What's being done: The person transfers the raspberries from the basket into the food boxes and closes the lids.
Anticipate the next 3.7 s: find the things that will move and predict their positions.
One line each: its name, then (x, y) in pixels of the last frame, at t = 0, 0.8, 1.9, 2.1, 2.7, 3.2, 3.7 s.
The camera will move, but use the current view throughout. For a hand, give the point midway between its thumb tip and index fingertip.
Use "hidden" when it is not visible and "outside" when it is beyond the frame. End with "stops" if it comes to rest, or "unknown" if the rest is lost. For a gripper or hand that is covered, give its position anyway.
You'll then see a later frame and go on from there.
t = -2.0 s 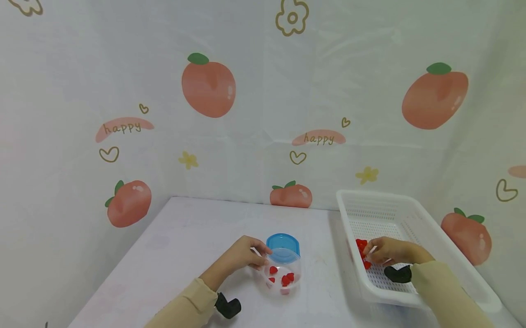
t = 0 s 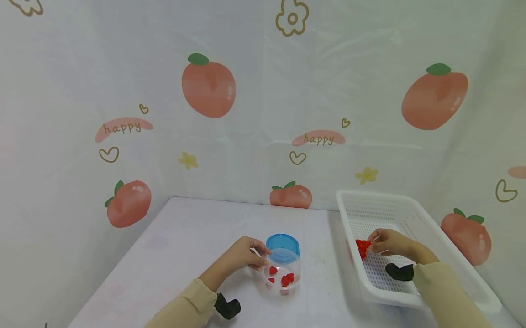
red raspberry: (368, 243) (360, 210) (321, 218) (316, 224) (299, 246) (296, 256) (294, 258)
right hand: (371, 248) (362, 213) (320, 222) (314, 229) (298, 250) (294, 259) (293, 261)

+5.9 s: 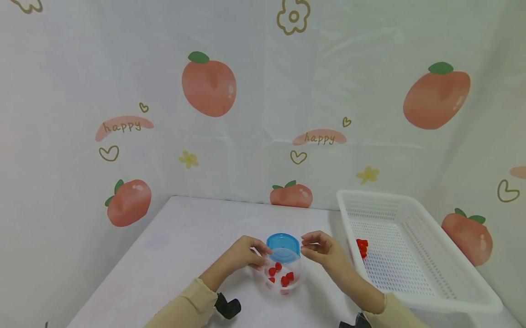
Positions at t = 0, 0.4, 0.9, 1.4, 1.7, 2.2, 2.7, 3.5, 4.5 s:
red raspberry: (365, 241) (365, 241) (365, 241) (365, 241) (365, 241) (365, 241) (365, 241) (365, 241) (369, 209)
right hand: (300, 246) (322, 223) (354, 198) (364, 202) (361, 212) (363, 225) (362, 241) (364, 244) (366, 209)

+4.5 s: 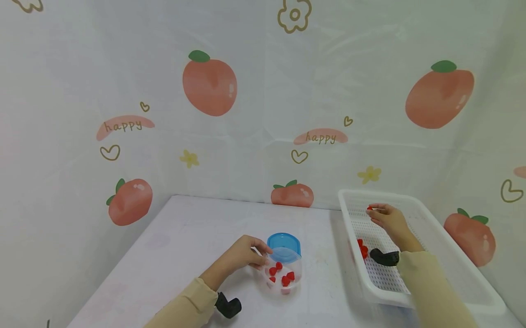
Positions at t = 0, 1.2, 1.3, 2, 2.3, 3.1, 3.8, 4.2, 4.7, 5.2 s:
red raspberry: (370, 209) (355, 193) (351, 195) (317, 217) (306, 234) (296, 256) (294, 259) (293, 260) (287, 268) (287, 268)
right hand: (367, 209) (353, 195) (348, 196) (314, 220) (303, 238) (292, 259) (290, 262) stops

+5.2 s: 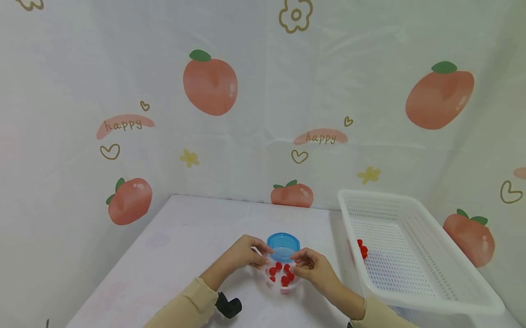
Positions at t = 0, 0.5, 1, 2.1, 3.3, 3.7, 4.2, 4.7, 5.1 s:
red raspberry: (360, 242) (360, 242) (360, 242) (360, 242) (360, 242) (360, 242) (361, 243) (362, 241) (363, 232)
right hand: (289, 265) (289, 264) (303, 242) (371, 196) (361, 242) (361, 245) (361, 247) (361, 246) (363, 235)

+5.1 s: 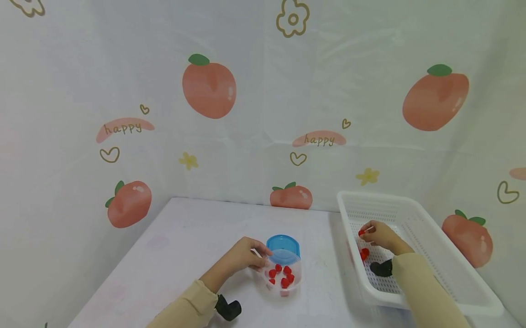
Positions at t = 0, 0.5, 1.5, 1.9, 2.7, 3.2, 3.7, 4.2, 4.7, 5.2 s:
red raspberry: (362, 232) (364, 221) (366, 196) (353, 194) (301, 230) (287, 258) (285, 264) (284, 267) stops
right hand: (362, 237) (364, 225) (364, 199) (353, 197) (299, 234) (283, 261) (283, 269) stops

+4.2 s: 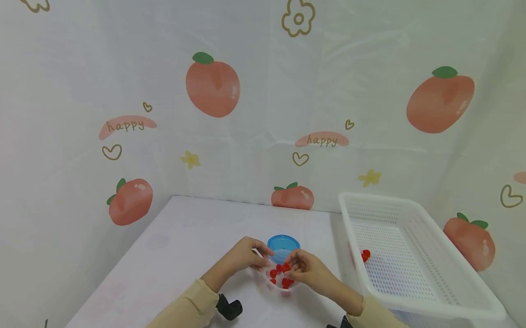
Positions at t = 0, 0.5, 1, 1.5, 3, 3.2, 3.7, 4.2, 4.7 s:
red raspberry: (285, 268) (285, 269) (286, 269) (279, 285) stops
right hand: (283, 272) (283, 273) (284, 273) (284, 273) (337, 211) (352, 201) (369, 209) (368, 229) (367, 245)

